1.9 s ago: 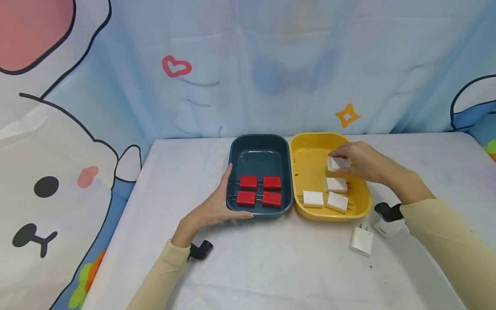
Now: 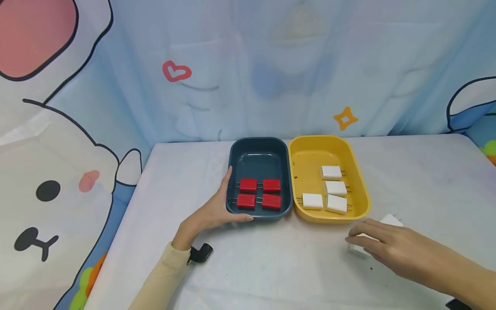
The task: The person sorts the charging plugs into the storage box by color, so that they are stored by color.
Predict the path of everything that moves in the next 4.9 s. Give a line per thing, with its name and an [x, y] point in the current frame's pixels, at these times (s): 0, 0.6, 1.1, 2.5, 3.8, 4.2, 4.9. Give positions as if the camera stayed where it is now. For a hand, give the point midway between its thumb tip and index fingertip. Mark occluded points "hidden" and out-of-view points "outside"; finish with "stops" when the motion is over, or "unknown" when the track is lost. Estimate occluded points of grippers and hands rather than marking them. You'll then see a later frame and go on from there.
white charging plug: [360, 246] [360, 249] [361, 252] [312, 181] [308, 185] stops
right hand: [361, 243] [369, 251] [369, 253] [317, 183] [393, 207] [394, 231] [392, 232]

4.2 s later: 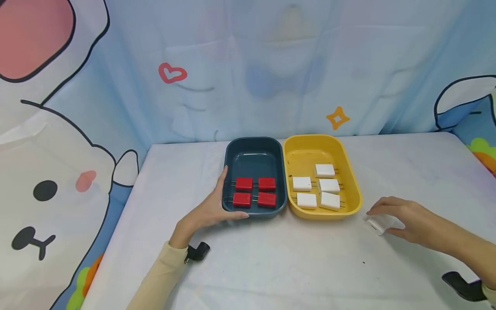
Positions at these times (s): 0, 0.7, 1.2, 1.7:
white charging plug: [381, 222] [378, 224] [373, 177] [316, 156]
right hand: [385, 226] [383, 227] [373, 183] [321, 158]

